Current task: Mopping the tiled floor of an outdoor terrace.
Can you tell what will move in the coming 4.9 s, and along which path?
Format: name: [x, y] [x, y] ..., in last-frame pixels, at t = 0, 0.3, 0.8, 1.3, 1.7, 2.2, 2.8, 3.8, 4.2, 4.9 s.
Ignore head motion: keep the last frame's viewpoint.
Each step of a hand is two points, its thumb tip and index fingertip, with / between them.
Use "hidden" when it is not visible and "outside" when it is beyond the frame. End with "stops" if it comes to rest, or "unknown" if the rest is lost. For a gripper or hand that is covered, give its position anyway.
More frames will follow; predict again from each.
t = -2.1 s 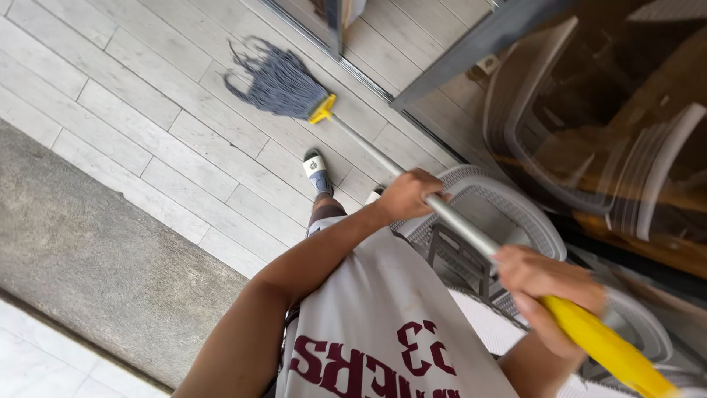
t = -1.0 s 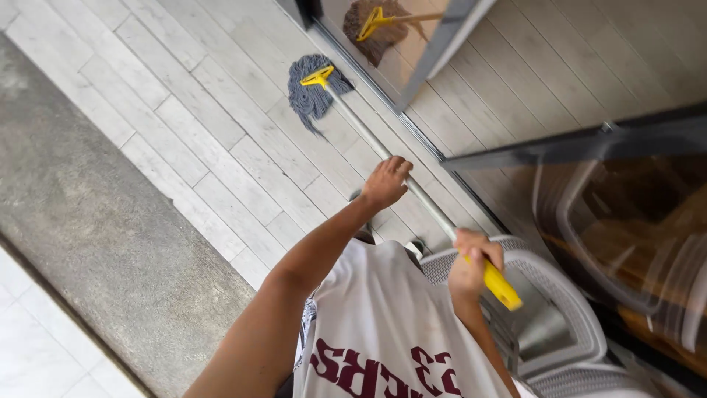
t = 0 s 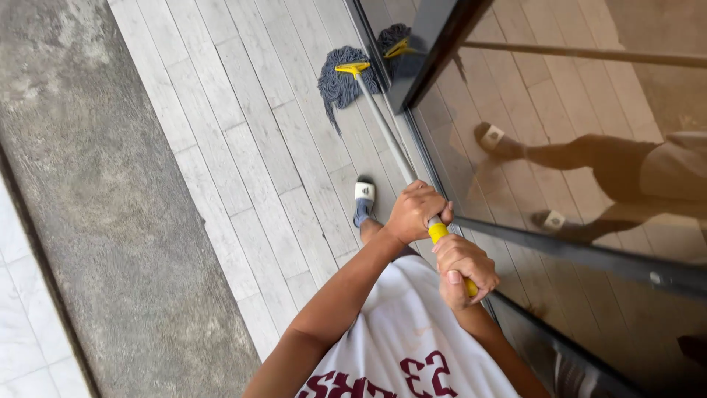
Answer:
grey string mop with yellow grip: [389, 137] outside outside [362, 102] [439, 278] [446, 291] [307, 69] [440, 353] [438, 283] [282, 28]
left hand: [449, 202]/[432, 215] [381, 54]/[371, 51] [320, 65]/[302, 33] [397, 153]/[384, 146] [460, 335]/[455, 325] [464, 348]/[461, 341] [334, 137]/[326, 99] outside [418, 293]/[425, 292] [344, 99]/[329, 112]
right hand: [451, 271]/[451, 275] [362, 53]/[368, 66] [305, 19]/[315, 36] [406, 244]/[417, 252] outside outside [347, 144]/[346, 142] outside outside [293, 137]/[305, 145]

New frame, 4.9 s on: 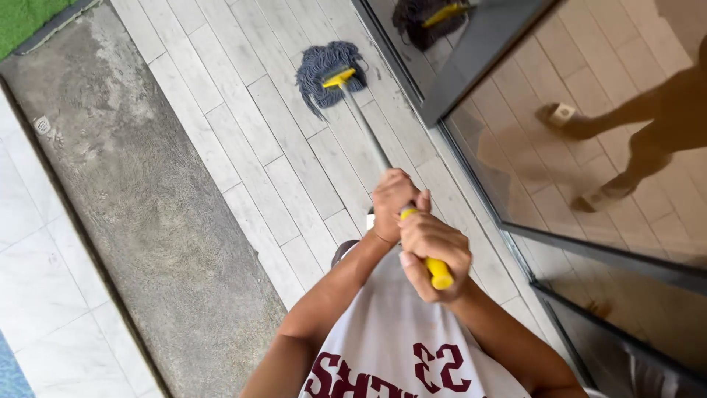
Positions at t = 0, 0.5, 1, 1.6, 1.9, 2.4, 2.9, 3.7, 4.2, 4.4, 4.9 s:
grey string mop with yellow grip: [370, 138] [303, 14] outside outside [313, 84] [344, 132] [313, 54] outside outside outside outside
left hand: [424, 181]/[411, 195] [345, 78]/[338, 84] outside [333, 75]/[294, 53] [357, 158]/[337, 155] [416, 286]/[423, 309] [368, 119]/[370, 127] outside outside outside outside
right hand: [407, 252]/[419, 257] [315, 109]/[327, 110] outside [288, 28]/[310, 20] [364, 138]/[353, 140] [356, 190]/[372, 179] [335, 107]/[337, 99] outside outside outside [329, 41]/[325, 31]

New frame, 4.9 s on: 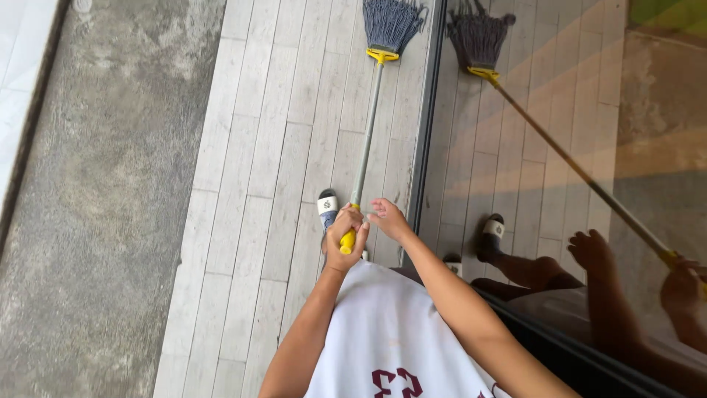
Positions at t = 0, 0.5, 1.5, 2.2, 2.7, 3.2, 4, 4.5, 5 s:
grey string mop with yellow grip: [368, 133] [343, 298] outside [323, 258] [287, 332] outside outside outside outside
left hand: [365, 223]/[358, 230] outside unknown
right hand: [368, 217]/[372, 202] [344, 303]/[345, 270] outside [372, 335]/[375, 310] [364, 337]/[360, 314] outside outside outside unknown

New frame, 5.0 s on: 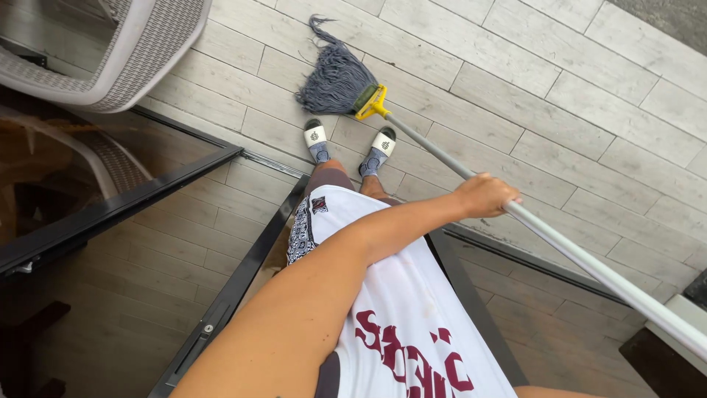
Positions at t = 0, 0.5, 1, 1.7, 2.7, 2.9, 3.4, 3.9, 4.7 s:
grey string mop with yellow grip: [458, 169] [399, 140] [240, 109] [443, 133] [418, 46] outside outside outside outside
left hand: [513, 204]/[511, 201] [426, 155]/[425, 155] [267, 108]/[252, 111] [438, 119]/[424, 124] [446, 84]/[435, 81] [387, 41]/[382, 36] outside [411, 26]/[397, 25] [392, 71]/outside

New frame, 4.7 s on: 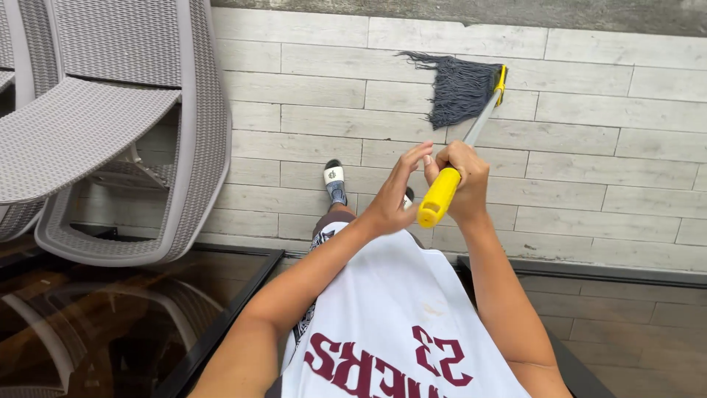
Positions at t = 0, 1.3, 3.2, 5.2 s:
grey string mop with yellow grip: [475, 130] outside outside outside
left hand: [429, 201]/[430, 148] outside outside outside
right hand: [425, 159]/[441, 168] [385, 35]/[394, 36] outside outside

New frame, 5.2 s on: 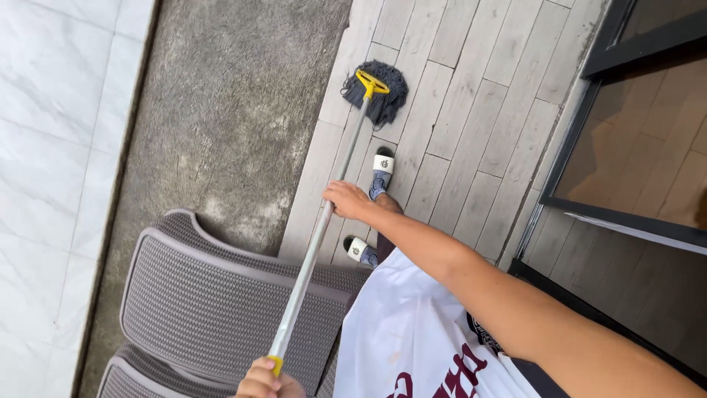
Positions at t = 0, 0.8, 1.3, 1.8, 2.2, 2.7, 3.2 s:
grey string mop with yellow grip: [337, 186] outside outside outside outside [441, 120] [428, 70]
left hand: [262, 367]/[272, 376] outside outside outside outside [419, 162]/[426, 161] [415, 114]/[425, 109]
right hand: [332, 209]/[329, 203] outside outside outside outside outside [458, 321]/[438, 300]

